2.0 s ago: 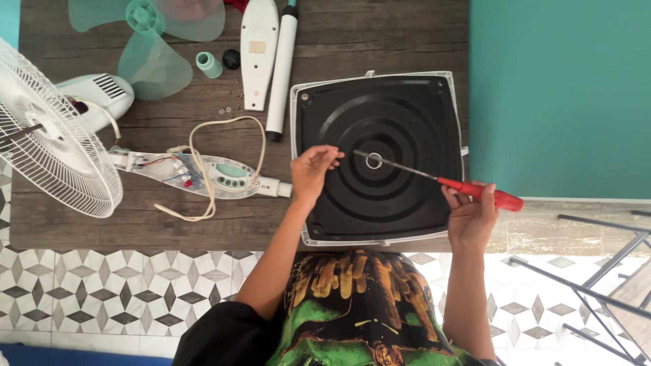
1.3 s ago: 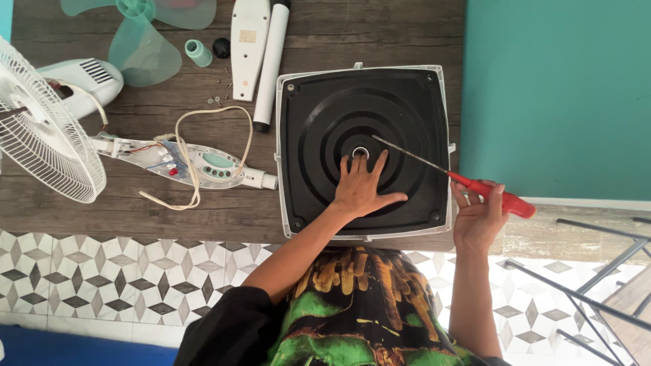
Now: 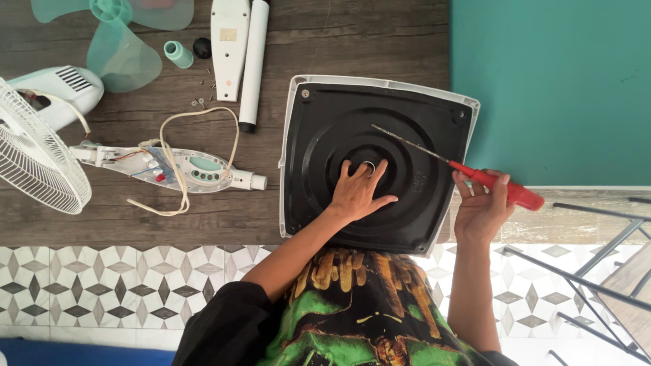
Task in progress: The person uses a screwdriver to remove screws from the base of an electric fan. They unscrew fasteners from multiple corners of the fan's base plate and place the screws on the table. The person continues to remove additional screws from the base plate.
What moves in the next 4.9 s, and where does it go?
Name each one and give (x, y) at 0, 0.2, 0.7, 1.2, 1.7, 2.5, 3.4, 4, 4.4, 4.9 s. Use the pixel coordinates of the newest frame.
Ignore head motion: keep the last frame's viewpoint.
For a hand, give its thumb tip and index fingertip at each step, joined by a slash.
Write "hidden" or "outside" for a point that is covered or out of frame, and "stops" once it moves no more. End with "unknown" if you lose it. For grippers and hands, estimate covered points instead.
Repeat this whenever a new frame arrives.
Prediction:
red-handled screwdriver: (471, 173) (469, 170) (463, 162) (459, 159) (447, 145) (389, 97) (346, 53) (320, 21) (309, 8) outside
square black fan base with white rim: (370, 166) (366, 162) (369, 152) (373, 156) stops
small metal screw: (305, 94) (294, 92) (299, 83) (301, 87) (307, 80) (307, 80) (307, 80) (309, 83) (311, 87) (305, 83)
small metal washer: (305, 94) (294, 92) (298, 83) (301, 87) (307, 78) hidden hidden hidden hidden hidden
left hand: (394, 199)/(383, 160) (391, 194)/(377, 152) (397, 170)/(380, 138) (398, 184)/(387, 153) (330, 149)/(323, 127) (314, 120)/(305, 108) (318, 124)/(306, 105) (317, 124)/(302, 87) (317, 126)/(305, 102) (317, 125)/(303, 90)
right hand: (507, 177)/(492, 173) (505, 173)/(490, 169) (498, 162)/(483, 158) (492, 160)/(480, 157) (475, 143)/(470, 141) (404, 90)/(407, 90) (343, 62)/(370, 24) (303, 37)/outside (296, 24)/outside (287, 0)/outside

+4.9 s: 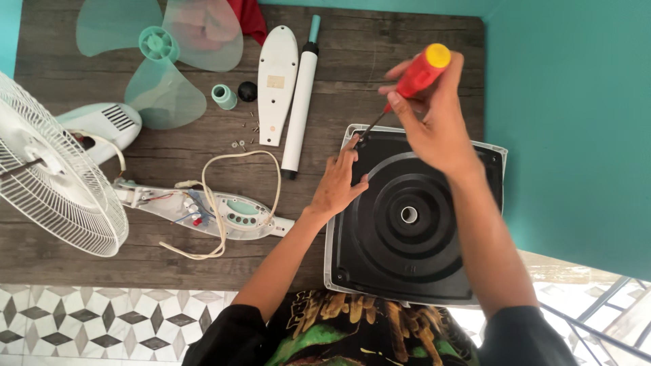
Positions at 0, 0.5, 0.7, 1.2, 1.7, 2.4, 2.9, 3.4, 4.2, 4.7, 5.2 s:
red-handled screwdriver: (410, 84) (396, 101) (407, 88) (402, 67) (417, 85) (414, 95) (404, 91) (407, 90) (409, 87) (399, 82) (403, 77)
left hand: (366, 181)/(357, 148) (366, 180)/(357, 145) (368, 179)/(358, 149) (374, 192)/(357, 140) (376, 190)/(355, 134) (375, 190)/(355, 134) (375, 189)/(356, 133) (377, 188)/(357, 133) (373, 170)/(352, 129) (386, 99)/(399, 76) (396, 109)/(391, 83)
right hand: (393, 94)/(419, 62) (397, 121)/(384, 90) (403, 108)/(400, 50) (392, 74)/(433, 25) (410, 91)/(449, 48) (416, 85)/(437, 50) (403, 78)/(430, 48) (411, 75)/(420, 51) (448, 70)/(435, 58) (428, 66)/(416, 44) (390, 83)/(417, 36)

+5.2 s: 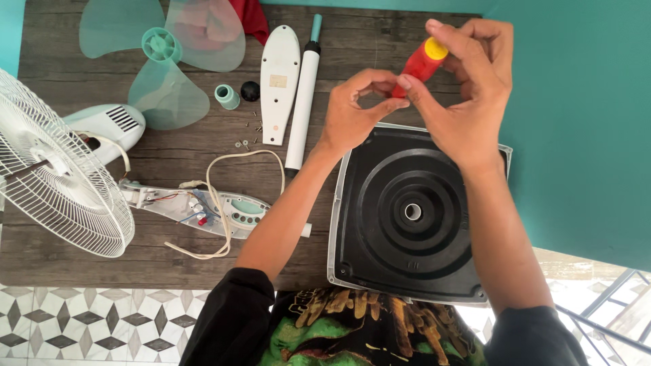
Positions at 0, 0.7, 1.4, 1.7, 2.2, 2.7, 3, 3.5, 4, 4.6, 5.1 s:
red-handled screwdriver: (413, 73) (411, 76) (409, 81) (415, 79) (420, 82) stops
left hand: (404, 106)/(399, 80) (406, 101)/(401, 78) (414, 104)/(400, 72) (406, 102)/(405, 74) (415, 104)/(397, 74) (408, 108)/(393, 59) (415, 112)/(390, 66) (411, 106)/(406, 56) (409, 113)/(400, 61) (411, 110)/(398, 62) (411, 110)/(393, 67)
right hand: (402, 79)/(432, 30) (404, 90)/(423, 40) (416, 86)/(420, 44) (419, 87)/(426, 38) (409, 85)/(442, 36) (422, 87)/(436, 50) (410, 93)/(428, 58) (422, 92)/(426, 48) (420, 89)/(445, 42) (416, 90)/(462, 37) (402, 92)/(451, 40)

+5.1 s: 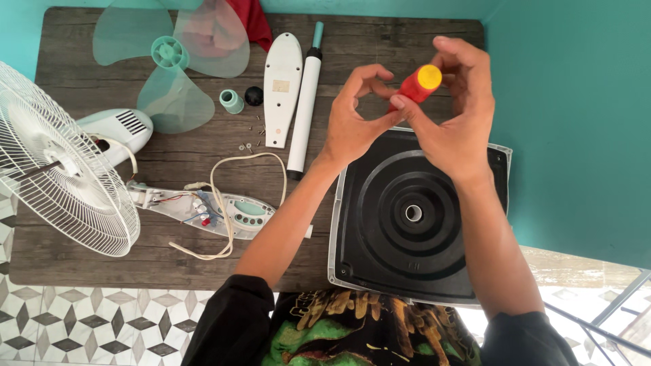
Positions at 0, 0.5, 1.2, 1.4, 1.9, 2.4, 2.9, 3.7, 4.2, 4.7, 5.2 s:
red-handled screwdriver: (409, 91) (406, 86) (397, 87) (400, 79) (402, 80) (403, 88) (405, 90) (405, 91) (406, 92) (408, 94) (425, 99)
left hand: (407, 116)/(388, 75) (397, 112)/(381, 74) (392, 114)/(374, 76) (390, 111)/(381, 73) (392, 115)/(381, 73) (397, 116)/(383, 77) (399, 118)/(383, 78) (397, 118)/(383, 81) (399, 120)/(386, 84) (399, 123)/(388, 85) (360, 137)/(356, 125)
right hand: (395, 98)/(439, 47) (387, 97)/(427, 48) (386, 95)/(410, 47) (403, 95)/(431, 34) (401, 91)/(430, 42) (392, 95)/(415, 55) (395, 98)/(419, 59) (397, 98)/(419, 61) (397, 99)/(420, 62) (401, 100)/(423, 64) (420, 101)/(448, 64)

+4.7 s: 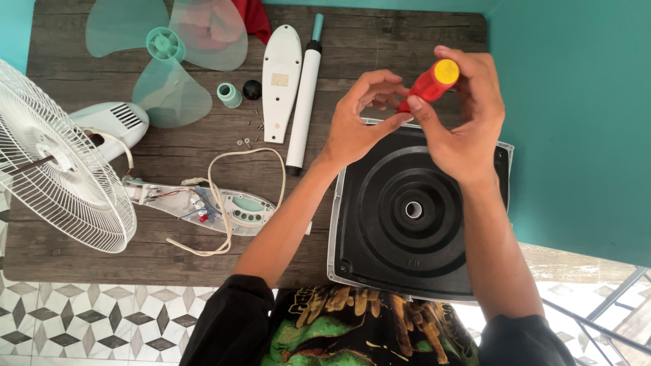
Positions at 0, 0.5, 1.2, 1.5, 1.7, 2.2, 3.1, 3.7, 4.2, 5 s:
red-handled screwdriver: (420, 90) (438, 96) (468, 113) (478, 120) (481, 128) (487, 140) (483, 165) (484, 190) (486, 185) (473, 182)
small metal screw: hidden (382, 139) (375, 155) (369, 158) (362, 158) (368, 160) (371, 166) (373, 181) (376, 187) (360, 183)
small metal washer: hidden (382, 141) (375, 156) (369, 158) (361, 158) (368, 161) (368, 166) (370, 180) (370, 185) (341, 182)
left hand: (408, 120)/(398, 81) (366, 133)/(362, 120) (372, 165)/(364, 137) (374, 168)/(365, 146) (374, 168)/(367, 150) (371, 167)/(367, 155) (366, 167)/(367, 162) (363, 173)/(362, 166) (371, 182)/(371, 176) (347, 181)/(348, 174)
right hand: (413, 97)/(439, 60) (433, 98)/(465, 61) (481, 105)/(525, 70) (504, 109)/(545, 85) (513, 117)/(551, 95) (529, 132)/(562, 111) (529, 163)/(551, 153) (532, 191)/(545, 184) (539, 184)/(542, 175) (521, 182)/(522, 172)

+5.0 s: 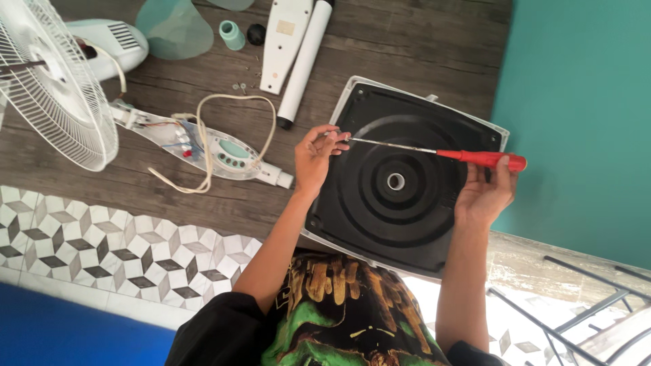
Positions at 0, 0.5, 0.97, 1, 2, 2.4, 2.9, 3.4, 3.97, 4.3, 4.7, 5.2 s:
red-handled screwdriver: (461, 156) (384, 124) (341, 107) (340, 107) (327, 102) (329, 102) (331, 103) (330, 113) (355, 184) (421, 221) (507, 241) (477, 230)
square black fan base with white rim: (396, 181) (396, 181) (396, 181) (396, 181) (396, 181) (396, 181) (396, 181) (396, 181) (396, 181) (396, 181) (396, 181) (422, 194)
small metal screw: (347, 139) (279, 99) (244, 75) (244, 74) (235, 79) (238, 77) (249, 87) (229, 70) hidden hidden hidden hidden
small metal washer: (328, 134) (257, 106) (247, 87) (248, 88) stops
left hand: (333, 134)/(337, 128) (251, 106)/(255, 104) (239, 85)/(240, 80) (241, 86)/(241, 81) (243, 92)/(241, 71) (247, 90)/(248, 80) (252, 98)/(253, 88) (245, 103)/(240, 76) (260, 168)/(271, 163) (319, 194)/(320, 198) (359, 194)/(364, 195) (345, 209)/(337, 186)
right hand: (507, 159)/(511, 151) (423, 125)/(428, 125) (373, 111)/(382, 113) (371, 111)/(380, 113) (357, 101)/(366, 102) (358, 102)/(368, 103) (359, 103)/(372, 105) (364, 115)/(370, 115) (371, 177)/(363, 174) (422, 215)/(403, 213) (509, 233)/(490, 232) (473, 222)/(457, 226)

